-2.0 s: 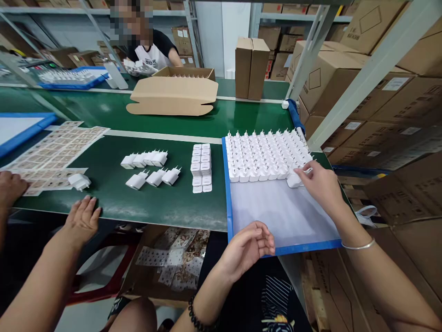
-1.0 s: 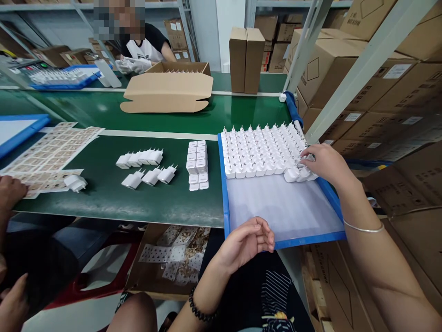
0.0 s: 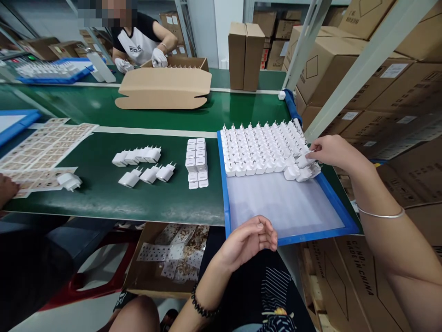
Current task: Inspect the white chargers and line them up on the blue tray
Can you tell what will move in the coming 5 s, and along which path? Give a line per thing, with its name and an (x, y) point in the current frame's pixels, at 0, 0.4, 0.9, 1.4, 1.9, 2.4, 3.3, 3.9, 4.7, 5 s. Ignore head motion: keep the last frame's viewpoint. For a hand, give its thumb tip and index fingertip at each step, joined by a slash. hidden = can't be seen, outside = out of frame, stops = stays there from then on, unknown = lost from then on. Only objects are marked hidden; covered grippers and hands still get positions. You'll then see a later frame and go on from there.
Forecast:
white charger: (304, 160) (307, 184) (307, 184) (307, 184) (307, 184) (307, 184) (306, 179) (303, 156) (300, 159) (300, 159)
white charger: (313, 171) (307, 166) (301, 164) (301, 164) (300, 153) (302, 156) (308, 157) stops
left hand: (266, 226)/(270, 232) (265, 227)/(269, 232) (265, 228)/(269, 232) (266, 227)/(270, 232) (273, 222)/(277, 225) (282, 228)/(282, 232) stops
right hand: (308, 157)/(312, 157) (307, 162)/(310, 162) (305, 170)/(295, 163) (305, 166)/(296, 163) (301, 161)/(297, 141) (297, 157)/(297, 128) (305, 169)/(313, 173) (298, 160)/(297, 156) (288, 177)/(288, 179) (295, 175)/(294, 176)

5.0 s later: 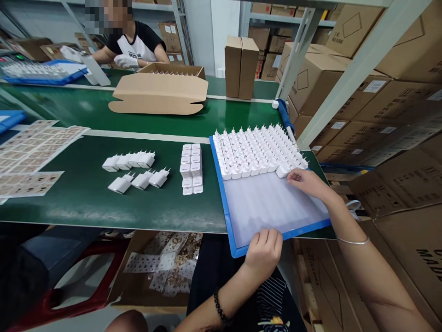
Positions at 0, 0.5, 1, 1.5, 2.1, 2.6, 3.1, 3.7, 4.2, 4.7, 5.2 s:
clear film sheet of white faceplates: (191, 154) (191, 154) (191, 154) (191, 154) (191, 154) (189, 162) (189, 159) (237, 203) (248, 198) (248, 190) (253, 200)
white charger faceplate: hidden hidden hidden hidden hidden hidden hidden hidden hidden (238, 214) (239, 226)
left hand: (276, 236)/(276, 237) (276, 238)/(276, 238) (278, 240)/(276, 242) (257, 246)/(258, 243) (197, 220)/(202, 221) (193, 175)/(197, 170) (184, 162)/(188, 165) (243, 222)/(247, 215) (244, 210)/(242, 195) (231, 214)/(232, 202) (236, 223)/(241, 223)
right hand: (290, 181)/(289, 182) (275, 183)/(270, 176) (232, 200)/(216, 191) (196, 216)/(190, 221) (192, 211)/(189, 216) (192, 211)/(187, 216) (192, 211)/(189, 215) (243, 210)/(238, 214) (242, 205)/(244, 211) (246, 206)/(241, 212) (248, 203)/(246, 203)

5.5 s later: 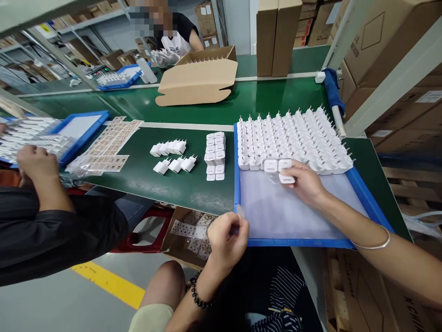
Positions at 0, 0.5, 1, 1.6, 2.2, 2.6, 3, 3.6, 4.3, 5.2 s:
clear film sheet of white faceplates: (278, 171) (268, 180) (265, 190) (266, 185) (265, 196) (263, 194) (267, 185) (270, 197) (264, 189) (266, 194)
white charger faceplate: (240, 212) (254, 219) stops
white charger faceplate: hidden hidden hidden hidden (253, 193) (239, 189) (267, 207) (267, 207) (267, 207) hidden
white charger faceplate: hidden hidden hidden hidden hidden hidden hidden (258, 187) (245, 184) (246, 190)
left hand: (238, 215)/(240, 226) (252, 206)/(254, 205) (263, 201)/(264, 188) (244, 209)/(245, 196) (255, 198)/(261, 187) (232, 188)/(235, 203) (240, 195)/(245, 190) (258, 193)/(260, 182) (239, 181)/(242, 194) (266, 195)/(271, 191)
right hand: (278, 174)/(279, 174) (270, 182)/(270, 180) (263, 201)/(260, 200) (274, 189)/(264, 187) (270, 204)/(259, 201) (270, 202)/(253, 201) (274, 192)/(255, 182) (262, 205)/(255, 202) (253, 194)/(259, 205) (258, 204)/(268, 217)

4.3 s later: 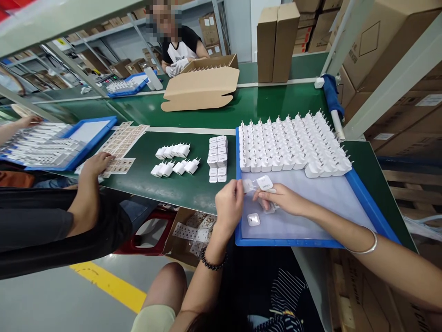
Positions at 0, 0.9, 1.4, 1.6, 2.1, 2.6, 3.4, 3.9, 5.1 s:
clear film sheet of white faceplates: (265, 189) (268, 194) (271, 201) (271, 189) (269, 197) (266, 197) (270, 213) (264, 185) (266, 185)
white charger faceplate: (247, 185) (248, 191) stops
white charger faceplate: hidden hidden hidden hidden hidden (264, 189) (222, 178) hidden hidden
left hand: (241, 182)/(244, 195) (268, 195)/(272, 192) (216, 174)/(223, 179) (242, 186)/(246, 186) (261, 193)/(264, 182) (263, 193)/(268, 188) (217, 173)/(224, 185) (263, 196)/(262, 186) (266, 199)/(265, 188)
right hand: (255, 195)/(261, 206) (260, 205)/(270, 217) (256, 200)/(256, 209) (260, 179)/(257, 191) (254, 203)/(259, 201) (259, 204)/(260, 206) (258, 216)/(241, 207) (258, 196)/(261, 196) (265, 181)/(267, 182)

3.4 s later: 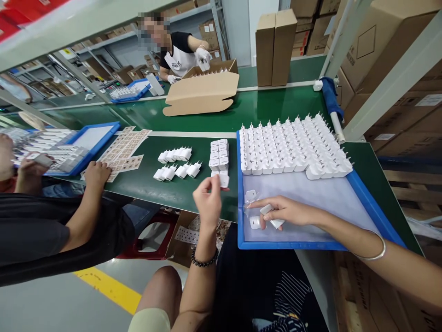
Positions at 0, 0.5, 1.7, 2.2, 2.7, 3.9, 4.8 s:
clear film sheet of white faceplates: (271, 216) (265, 187) (268, 188) (273, 192) (279, 178) (183, 199) hidden
white charger faceplate: (224, 181) hidden hidden hidden (259, 218) stops
white charger faceplate: hidden hidden (269, 186) (276, 188) (279, 181) (260, 187) (260, 187)
left hand: (218, 176)/(226, 188) (265, 198)/(264, 188) (267, 202)/(266, 190) (268, 198)/(277, 203) (242, 191)/(244, 185) (186, 204)/(180, 206) (187, 213)/(186, 213)
right hand: (260, 219)/(243, 210) (259, 199)/(263, 198) (266, 184)/(268, 185) (263, 198)/(270, 200) (272, 181)/(281, 182) (272, 197)/(270, 205) (265, 194)/(264, 192)

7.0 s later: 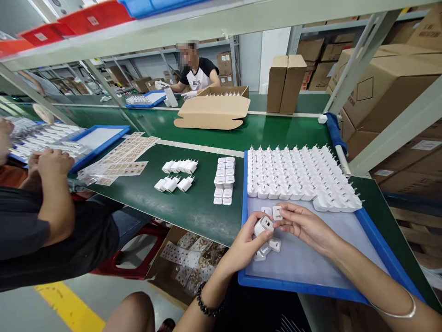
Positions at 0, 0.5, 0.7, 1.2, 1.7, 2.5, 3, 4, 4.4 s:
white charger faceplate: (278, 212) (277, 215) (277, 218) (275, 228) (275, 229) (280, 236) (279, 236) (269, 234) (271, 242)
white charger: (263, 226) (265, 226) (267, 228) (267, 231) (267, 232) (270, 235) (271, 235) (264, 235) (266, 242)
left hand: (272, 230)/(272, 223) (272, 229)/(272, 220) (273, 232)/(270, 221) (276, 237)/(272, 225) (277, 237)/(273, 224) (278, 245)/(276, 229) (276, 241)/(277, 229) (278, 248)/(268, 229) (278, 255)/(266, 239)
right hand: (278, 210)/(275, 209) (278, 212)/(278, 220) (279, 215)/(283, 222) (275, 225)/(284, 231) (276, 225)/(285, 231) (279, 233)/(293, 235) (277, 230)/(295, 235) (273, 237)/(274, 232) (274, 254)/(265, 238)

